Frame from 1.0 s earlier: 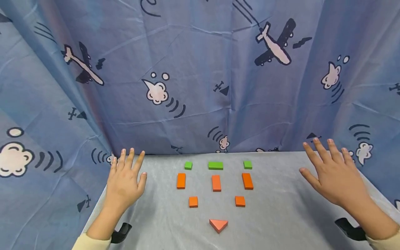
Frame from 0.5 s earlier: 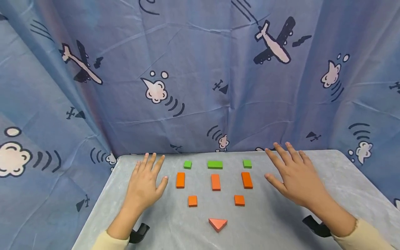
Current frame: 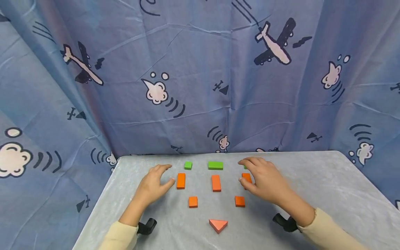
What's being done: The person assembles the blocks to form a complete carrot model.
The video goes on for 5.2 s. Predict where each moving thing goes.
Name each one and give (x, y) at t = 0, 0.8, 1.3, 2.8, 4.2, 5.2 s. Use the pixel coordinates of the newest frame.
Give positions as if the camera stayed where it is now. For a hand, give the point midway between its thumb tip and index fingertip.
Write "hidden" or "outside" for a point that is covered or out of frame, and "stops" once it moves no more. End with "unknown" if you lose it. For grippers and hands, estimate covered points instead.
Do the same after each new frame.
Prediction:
orange rectangular block: (181, 181) (181, 181) (181, 181) (200, 181) (208, 182) (208, 183)
left hand: (180, 172) (187, 177) (189, 179) (208, 182) (216, 182) (214, 182)
right hand: (246, 171) (224, 179) (222, 183) (222, 183) (222, 183) (240, 175)

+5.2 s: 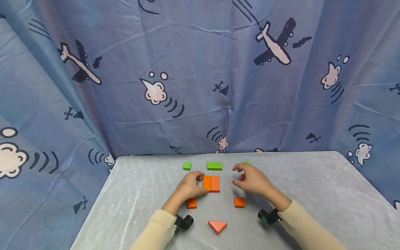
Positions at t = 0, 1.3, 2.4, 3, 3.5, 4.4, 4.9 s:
orange rectangular block: (244, 178) (246, 181) (226, 183) stops
right hand: (239, 176) (252, 182) (232, 183) (229, 184) (229, 185) (226, 165) (224, 166)

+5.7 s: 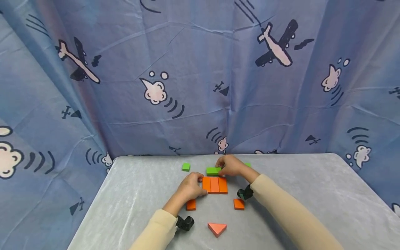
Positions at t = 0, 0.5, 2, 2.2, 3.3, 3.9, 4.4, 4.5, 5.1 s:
small green square block: (248, 165) (248, 165) hidden hidden (246, 166) (246, 166) (240, 166) (238, 165) (227, 167)
right hand: (224, 171) (224, 173) (229, 167) (234, 165) (252, 166) (252, 166) (246, 165) (244, 165) (233, 167)

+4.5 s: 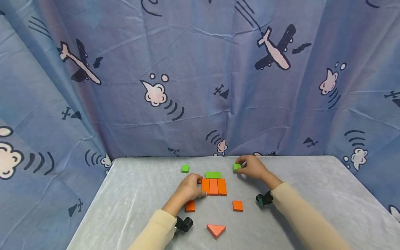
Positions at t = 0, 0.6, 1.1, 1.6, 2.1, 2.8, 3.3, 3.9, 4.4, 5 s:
small green square block: (237, 167) (226, 169) stops
left hand: (211, 187) (212, 187) (212, 187) (212, 187) (212, 187) (211, 187) (207, 176) (193, 167) (192, 168) (199, 169)
right hand: (243, 167) (232, 169) (230, 170) (230, 170) (230, 170) (232, 175) (231, 187) stops

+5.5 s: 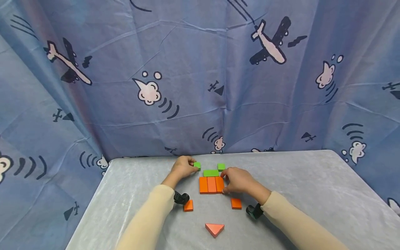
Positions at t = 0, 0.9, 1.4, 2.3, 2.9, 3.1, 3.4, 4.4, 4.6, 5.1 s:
small orange square block: (189, 206) (189, 206) (189, 206) (189, 206) (189, 206) (189, 206) (189, 206) (189, 205) (192, 205) (202, 201)
left hand: (204, 166) (207, 167) (207, 167) (206, 167) (204, 175) (203, 185) (201, 199) (195, 205) (198, 205) (208, 200)

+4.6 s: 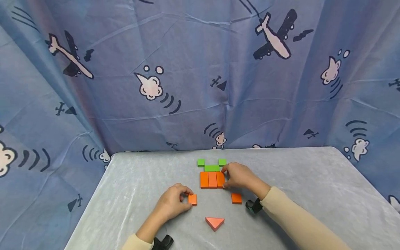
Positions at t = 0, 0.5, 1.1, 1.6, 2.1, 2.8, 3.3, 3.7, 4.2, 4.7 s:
small orange square block: (193, 199) (203, 195) (208, 192) stops
small orange square block: (236, 199) (236, 199) (236, 199) (236, 199) (236, 199) (236, 199) (237, 199) (236, 198) (225, 195) (218, 193)
left hand: (199, 199) (209, 195) (214, 192) stops
right hand: (229, 180) (229, 180) (229, 180) (229, 180) (229, 179) (237, 194) (243, 197) (243, 198) (232, 195) (225, 192)

